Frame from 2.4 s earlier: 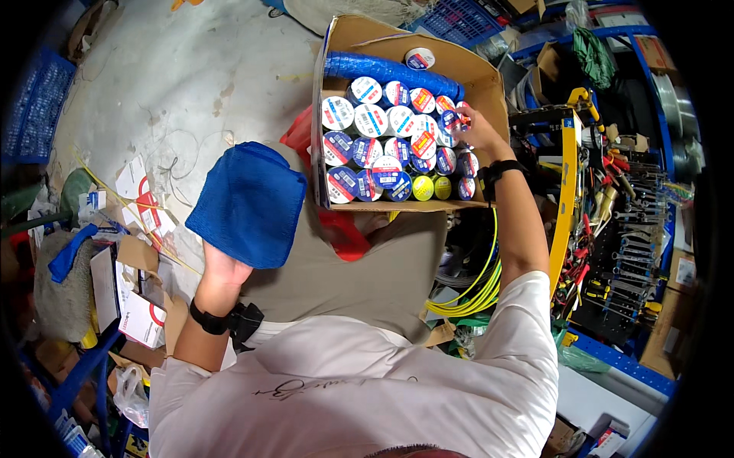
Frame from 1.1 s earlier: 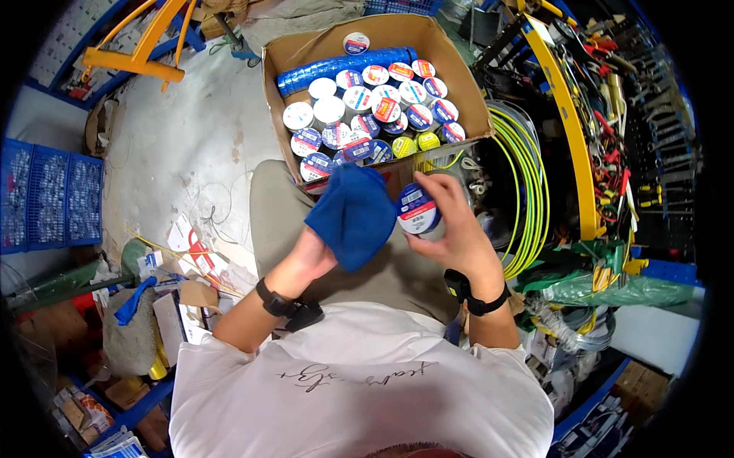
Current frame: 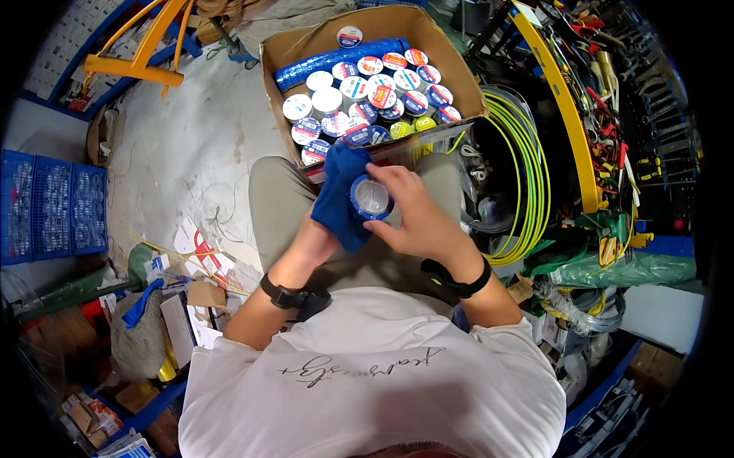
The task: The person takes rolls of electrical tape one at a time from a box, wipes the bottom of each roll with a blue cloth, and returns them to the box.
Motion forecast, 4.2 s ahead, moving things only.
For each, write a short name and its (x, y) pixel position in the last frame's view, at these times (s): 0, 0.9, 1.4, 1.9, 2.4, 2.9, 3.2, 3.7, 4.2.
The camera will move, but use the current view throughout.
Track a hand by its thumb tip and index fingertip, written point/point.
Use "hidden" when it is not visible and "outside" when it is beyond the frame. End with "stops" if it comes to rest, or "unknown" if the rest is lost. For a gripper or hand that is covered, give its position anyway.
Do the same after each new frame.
blue cloth: (341, 197) (337, 213) (336, 209) (342, 213) (340, 207) stops
tape roll with blue and white label: (370, 197) (355, 177) (362, 194) (368, 192) (367, 189) (364, 186) stops
left hand: (335, 181)/(358, 166) (334, 182)/(360, 177) (337, 184)/(366, 183) (344, 183)/(369, 180) (344, 178)/(364, 171) (339, 179)/(360, 172) stops
right hand: (373, 225)/(371, 171) (348, 196)/(366, 143) (363, 221)/(353, 186) (365, 219)/(371, 172) (361, 213)/(370, 161) (362, 210)/(372, 157) (363, 216)/(368, 166) (365, 212)/(366, 165) (361, 221)/(356, 177)

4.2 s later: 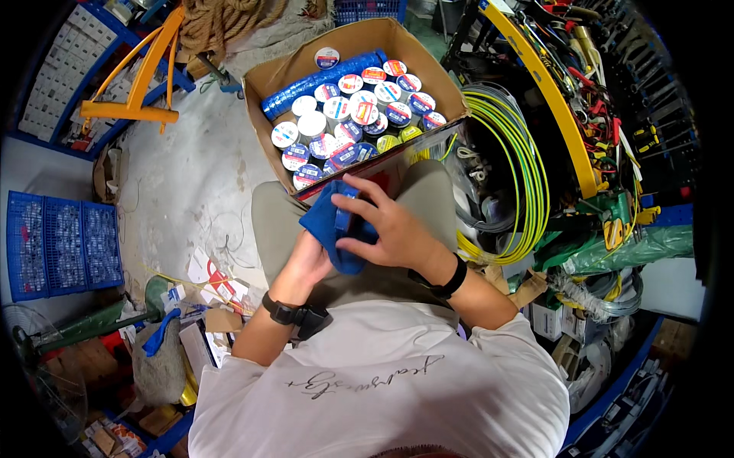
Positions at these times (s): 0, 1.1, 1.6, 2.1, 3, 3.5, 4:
blue cloth: (327, 227) (336, 226) (335, 227) (334, 230) (325, 221) (302, 233) (280, 236)
tape roll with blue and white label: (345, 210) (349, 211) (341, 214) (339, 212) (283, 165) (281, 103) (287, 110)
left hand: (326, 204)/(347, 195) (325, 203)/(347, 195) (324, 202)/(346, 194) (328, 204)/(348, 196) (301, 200)/(326, 189) (277, 221)/(301, 209) (256, 223)/(280, 210)
right hand: (350, 239)/(338, 198) (351, 233)/(342, 192) (352, 231)/(337, 194) (349, 231)/(343, 187) (316, 177)/(291, 144) (288, 114)/(296, 89) (296, 118)/(295, 106)

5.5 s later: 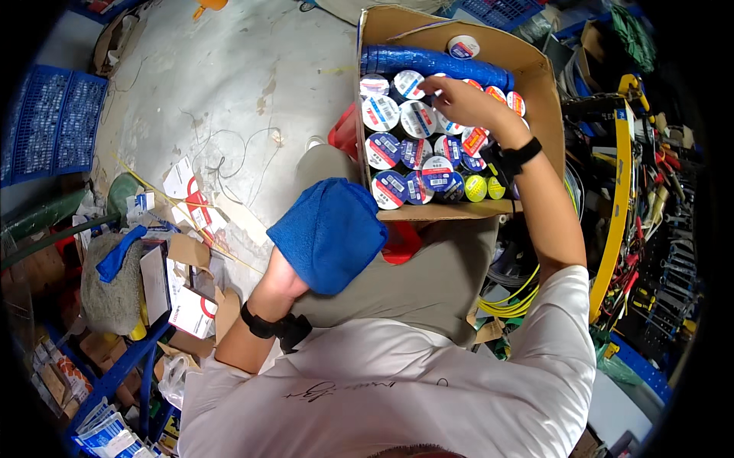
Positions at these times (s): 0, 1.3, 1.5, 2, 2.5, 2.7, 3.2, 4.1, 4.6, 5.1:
blue cloth: (328, 235) (329, 254) (331, 254) (356, 247) (427, 275) (409, 266) (390, 261) (374, 250) (393, 266) (384, 289)
tape roll with blue and white label: (437, 173) (429, 162) (427, 160) (530, 229) (468, 304) (451, 300) (441, 290) (411, 291) (427, 310) (421, 335)
left hand: (306, 209)/(337, 197) (297, 226)/(341, 210) (296, 228)/(342, 206) (327, 219)/(380, 198) (444, 261)/(468, 256) (432, 247)/(458, 245) (411, 232)/(441, 231) (382, 230)/(425, 229) (413, 246)/(447, 243) (404, 265)/(443, 259)
right hand: (433, 105)/(418, 88) (431, 184)/(425, 137) (431, 181)/(424, 142) (503, 236)/(529, 179) (437, 312)/(479, 282) (421, 312)/(454, 281) (426, 305)/(454, 264) (399, 307)/(415, 269) (409, 320)/(434, 293) (413, 341)/(433, 320)

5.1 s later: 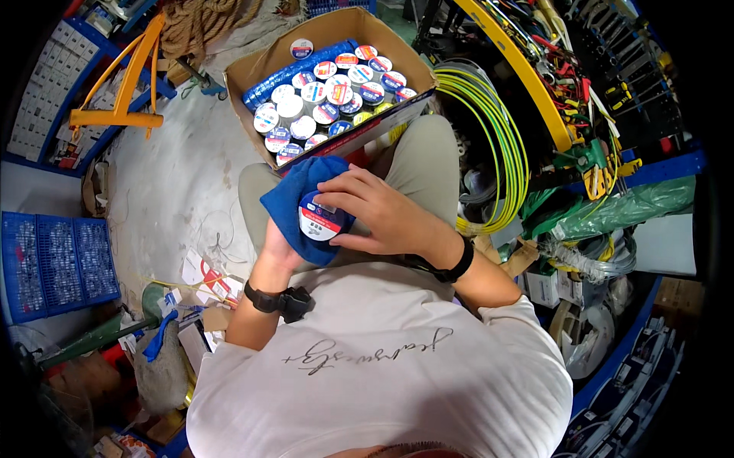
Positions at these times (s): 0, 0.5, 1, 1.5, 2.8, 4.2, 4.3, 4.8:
blue cloth: (292, 208) (288, 210) (302, 206) hidden (300, 186) (281, 174) (290, 169) (283, 176)
tape roll with blue and white label: (321, 216) (318, 222) (332, 213) (338, 209) (296, 196) (286, 183) (296, 178) (289, 183)

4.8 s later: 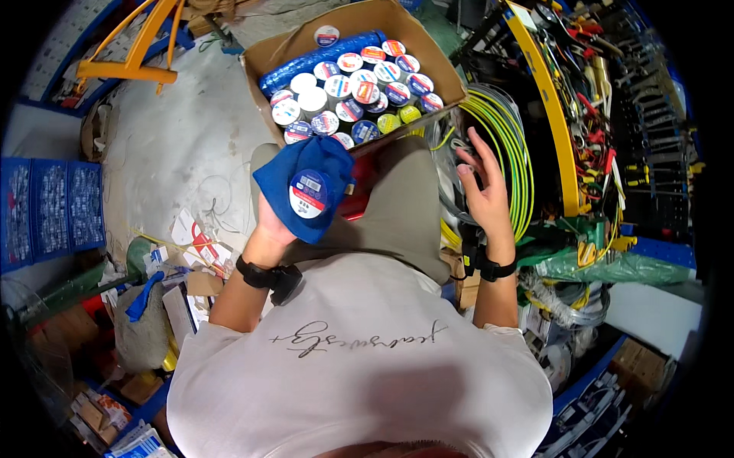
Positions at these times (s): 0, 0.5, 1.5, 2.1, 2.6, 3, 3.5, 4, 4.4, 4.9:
blue cloth: (303, 185) (295, 179) (309, 180) (327, 181) (320, 173) (315, 169) (310, 164) (298, 159) (288, 160) (277, 175)
tape roll with blue and white label: (307, 194) (300, 190) (312, 191) (347, 162) (336, 164) (334, 152) (329, 162) (315, 155) (302, 155) (279, 138)
left hand: (290, 152)/(328, 143) (277, 151)/(311, 138) (296, 150)/(327, 141) (321, 145)/(352, 143) (317, 139)/(347, 137) (312, 140)/(340, 134) (305, 146)/(328, 139) (291, 140)/(320, 133) (282, 143)/(310, 134) (261, 147)/(289, 132)
right hand: (461, 168)/(469, 135) (445, 181)/(433, 151) (415, 184)/(403, 153) (354, 187)/(346, 138) (346, 184)/(333, 132) (341, 180)/(327, 131) (335, 191)/(323, 144) (324, 180)/(312, 131) (315, 179)/(291, 135) (304, 162)/(281, 116)

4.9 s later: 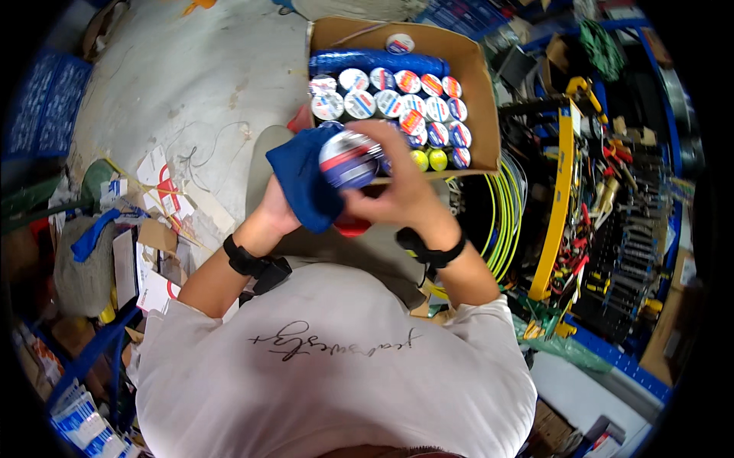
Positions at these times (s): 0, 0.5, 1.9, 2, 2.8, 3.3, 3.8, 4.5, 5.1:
blue cloth: (305, 177) (290, 180) (304, 182) (308, 184) (326, 176) (372, 184) (364, 193) (316, 183) (279, 177)
tape roll with blue and white label: (350, 160) (340, 65) (324, 83) stops
tape roll with red label: (413, 121) hidden (413, 121) (404, 117) (477, 180) (437, 200) (399, 194) (318, 190) (281, 182)
blue tape roll: (444, 68) (444, 68) (444, 68) (444, 68) (444, 68) (444, 68) (444, 68) (422, 62) (424, 65)
left hand: (300, 141)/(335, 136) (263, 157)/(294, 143) (290, 157)/(322, 144) (290, 158)/(325, 148) (312, 144)/(349, 138) (374, 154)/(404, 155) (372, 157)/(401, 165) (308, 151)/(339, 143) (258, 154)/(288, 143)
right hand: (354, 188)/(354, 131) (332, 78)/(350, 58) (408, 129)/(417, 112) (395, 127)/(406, 106) (459, 192)/(482, 155) (413, 221)/(456, 168) (394, 225)/(418, 178) (416, 70)/(410, 50) (407, 74)/(423, 60)

